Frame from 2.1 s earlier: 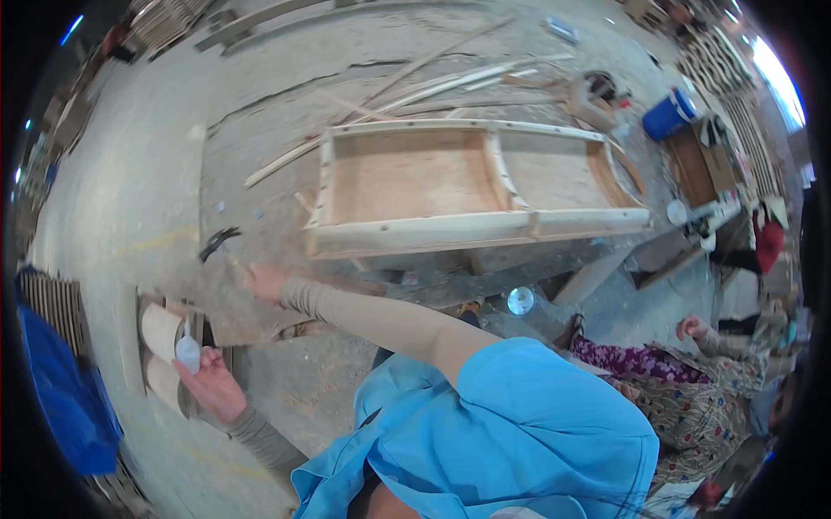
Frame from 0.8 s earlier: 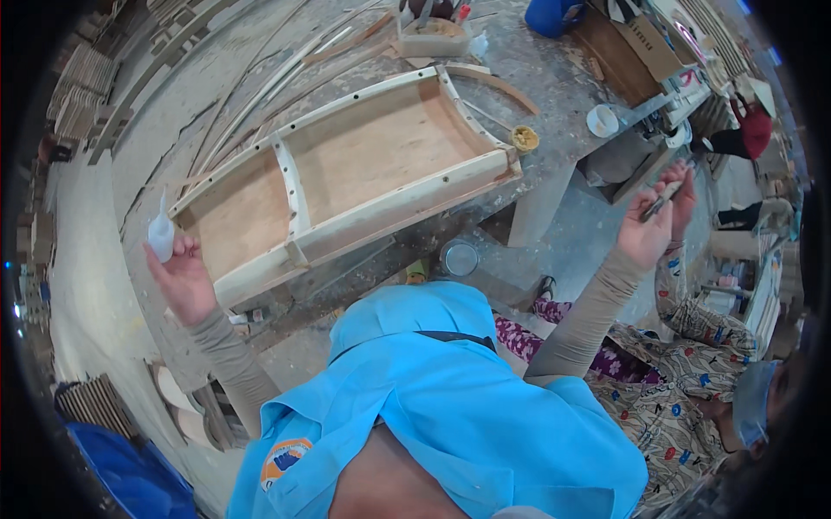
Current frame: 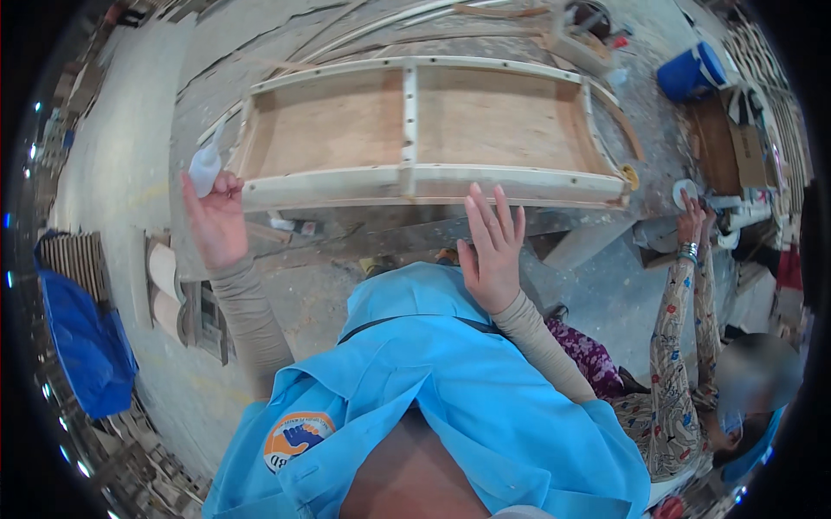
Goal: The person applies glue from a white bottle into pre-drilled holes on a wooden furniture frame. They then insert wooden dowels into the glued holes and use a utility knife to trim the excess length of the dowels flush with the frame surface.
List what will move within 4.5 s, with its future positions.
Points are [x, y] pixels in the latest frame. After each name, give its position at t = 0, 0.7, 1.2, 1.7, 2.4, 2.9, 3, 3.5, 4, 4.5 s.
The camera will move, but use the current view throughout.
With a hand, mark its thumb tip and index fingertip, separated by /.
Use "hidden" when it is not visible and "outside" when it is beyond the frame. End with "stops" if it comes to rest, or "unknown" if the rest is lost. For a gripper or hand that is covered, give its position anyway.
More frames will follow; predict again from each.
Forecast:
white glue bottle: [205, 166] [162, 211] [154, 187] [161, 183] [161, 177] [163, 180] [161, 186] [163, 209] [171, 214] [175, 217]
left hand: [180, 177]/[210, 174] [146, 222]/[163, 215] [143, 189]/[158, 189] [148, 186]/[163, 190] [146, 181]/[164, 186] [149, 183]/[164, 190] [146, 189]/[162, 193] [148, 217]/[163, 210] [156, 220]/[170, 209] [159, 221]/[174, 212]
right hand: [469, 241]/[473, 196] [366, 259]/[355, 212] [319, 241]/[303, 202] [313, 234]/[299, 198] [305, 238]/[290, 199] [302, 230]/[294, 192] [300, 228]/[293, 190] [310, 235]/[294, 192] [306, 238]/[290, 194] [268, 276]/[249, 240]

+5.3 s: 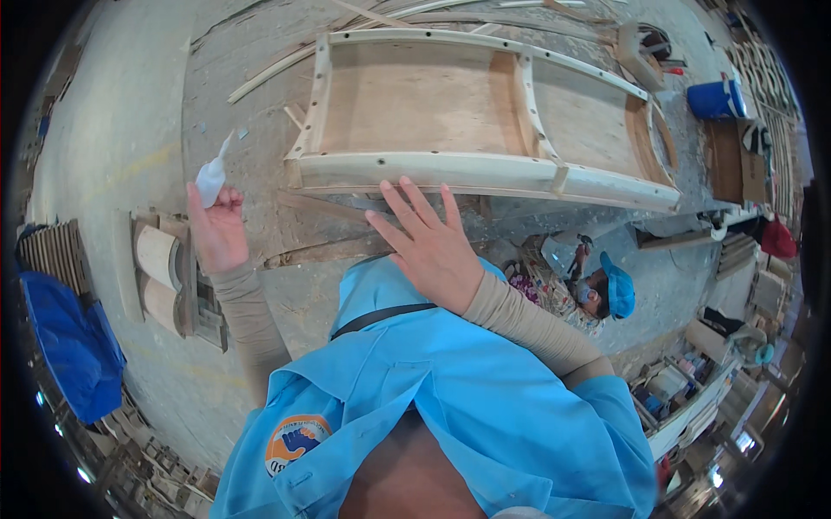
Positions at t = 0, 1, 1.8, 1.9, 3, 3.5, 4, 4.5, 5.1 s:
white glue bottle: [210, 179] [209, 208] [209, 240] [211, 249] [213, 151] [201, 184] [202, 192] [207, 188] [202, 172]
left hand: [189, 189]/[211, 177] [189, 219]/[209, 206] [187, 253]/[213, 248] [190, 258]/[215, 251] [189, 160]/[212, 150] [180, 188]/[202, 176] [181, 194]/[202, 182] [187, 190]/[208, 179] [183, 173]/[204, 172]
right hand: [399, 255]/[375, 214] [566, 122]/[570, 113] [644, 65]/[646, 66] [640, 62]/[643, 64] [521, 128]/[514, 130] [320, 183]/[325, 180] [315, 187]/[317, 186] [317, 193]/[313, 185] [327, 203]/[298, 179]

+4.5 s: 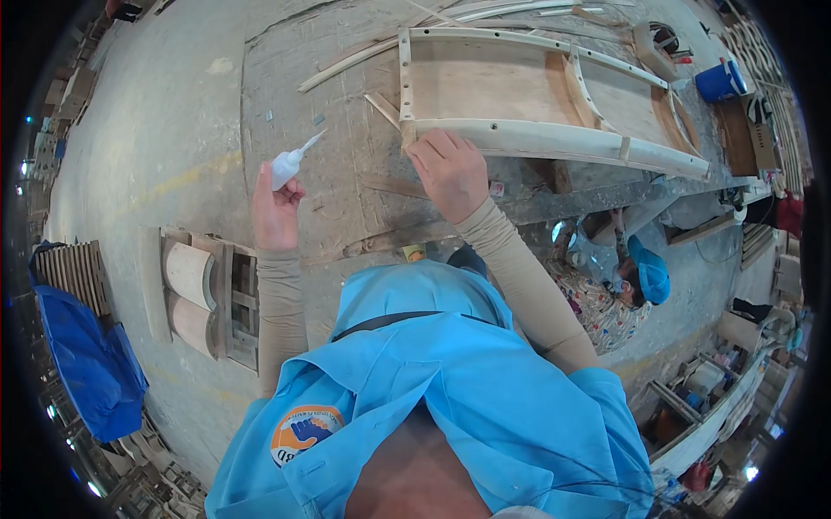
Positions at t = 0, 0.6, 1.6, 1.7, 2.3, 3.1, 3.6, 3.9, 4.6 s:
white glue bottle: [286, 166] [279, 150] [301, 158] [300, 162] [300, 171] [321, 163] [336, 159] stops
left hand: [262, 166]/[285, 158] [259, 148]/[281, 150] [273, 157]/[296, 153] [274, 161]/[297, 156] [276, 172]/[297, 164] [299, 162]/[312, 154] [329, 155]/[329, 146] [339, 155]/[336, 147] [336, 154]/[329, 144]
right hand: [422, 162]/[420, 154] [424, 178]/[401, 149] [442, 182]/[418, 143] [441, 180]/[413, 141] [444, 180]/[408, 144] [434, 196]/[405, 161] [461, 209]/[446, 164] [461, 204]/[445, 159] [462, 199]/[445, 157]

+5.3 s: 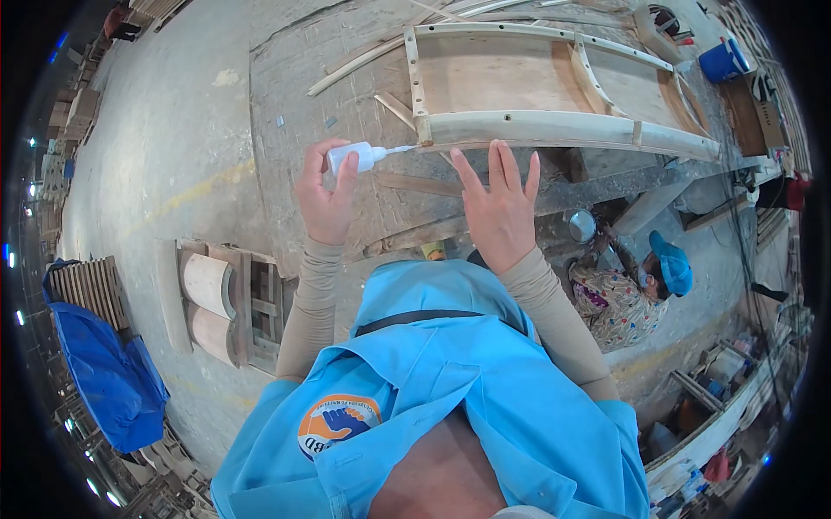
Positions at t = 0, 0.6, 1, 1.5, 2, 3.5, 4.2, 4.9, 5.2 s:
white glue bottle: [353, 158] [358, 150] [350, 149] [340, 143] [315, 104] [292, 142] [308, 139] [315, 134] [297, 172]
left hand: [351, 155]/[343, 148] [351, 145]/[351, 139] [338, 141]/[341, 136] [316, 135]/[331, 132] [294, 101]/[321, 109] [270, 146]/[307, 150] [288, 151]/[313, 144] [290, 143]/[319, 135] [272, 180]/[296, 167]
right hand: [478, 192]/[461, 151] [474, 193]/[467, 155] [466, 194]/[466, 158] [467, 195]/[465, 161] [472, 201]/[464, 161] [665, 44]/[664, 44] [652, 38]/[656, 43] [594, 63]/[592, 64] [475, 118]/[477, 113]

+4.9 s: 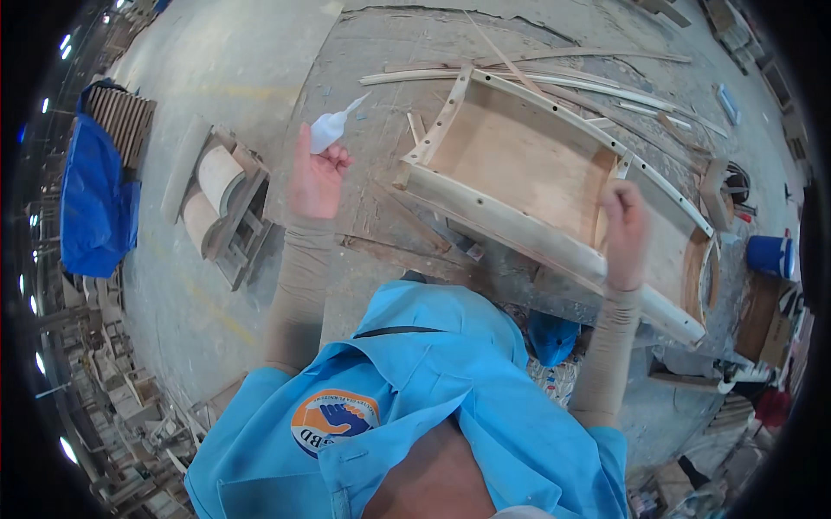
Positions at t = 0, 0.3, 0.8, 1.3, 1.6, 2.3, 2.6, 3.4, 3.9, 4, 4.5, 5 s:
white glue bottle: [327, 130] [307, 148] [304, 142] [305, 139] [304, 142] [303, 145] [306, 145] [308, 144] [323, 146] [328, 147] [349, 159] [355, 163]
left hand: [304, 128]/[331, 132] [286, 144]/[310, 143] [284, 137]/[306, 139] [285, 132]/[307, 136] [286, 133]/[306, 140] [284, 138]/[305, 144] [287, 136]/[307, 145] [288, 136]/[309, 142] [301, 135]/[325, 140] [305, 135]/[328, 139] [336, 148]/[350, 146] [350, 156]/[356, 147]
right hand: [614, 194]/[613, 193] [457, 187]/[461, 183] [433, 177]/[436, 176] [416, 207]/[434, 169] [416, 214]/[428, 177] [414, 201]/[428, 163] [414, 207]/[435, 170] [413, 210]/[421, 193] [420, 210]/[429, 190] [420, 213]/[427, 190] [445, 234]/[472, 197] [450, 232]/[468, 193]

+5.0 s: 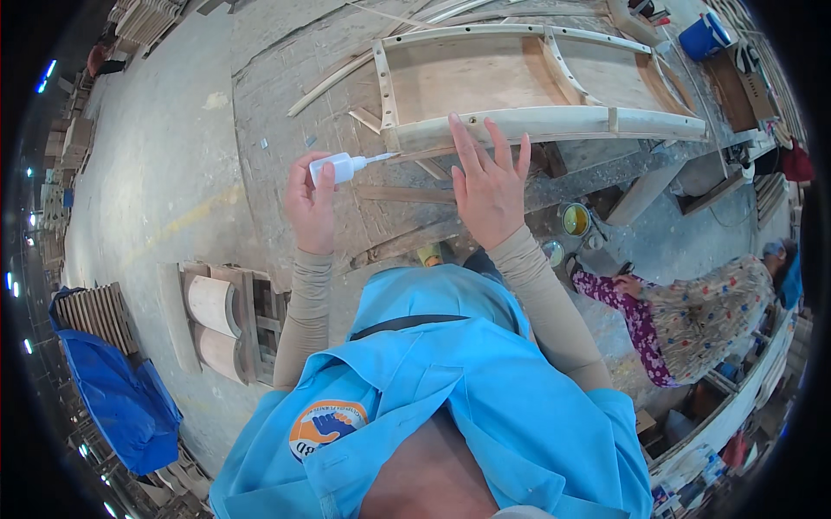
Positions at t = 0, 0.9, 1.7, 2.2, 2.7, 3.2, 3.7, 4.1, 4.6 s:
white glue bottle: [335, 169] [338, 163] [335, 151] [333, 145] [310, 143] [289, 141] [302, 161] stops
left hand: [327, 165]/[326, 156] [335, 162]/[327, 153] [337, 148]/[326, 139] [333, 142]/[323, 134] [289, 144]/[302, 135] [295, 151]/[279, 146] [314, 164]/[289, 154] [308, 161]/[289, 150] [307, 159]/[287, 147]
right hand: [461, 171]/[457, 117] [459, 170]/[453, 118] [458, 168]/[454, 120] [456, 168]/[455, 122] [455, 171]/[452, 130] [463, 174]/[454, 135] [462, 207]/[442, 171] [507, 207]/[498, 165] [522, 200]/[525, 150]

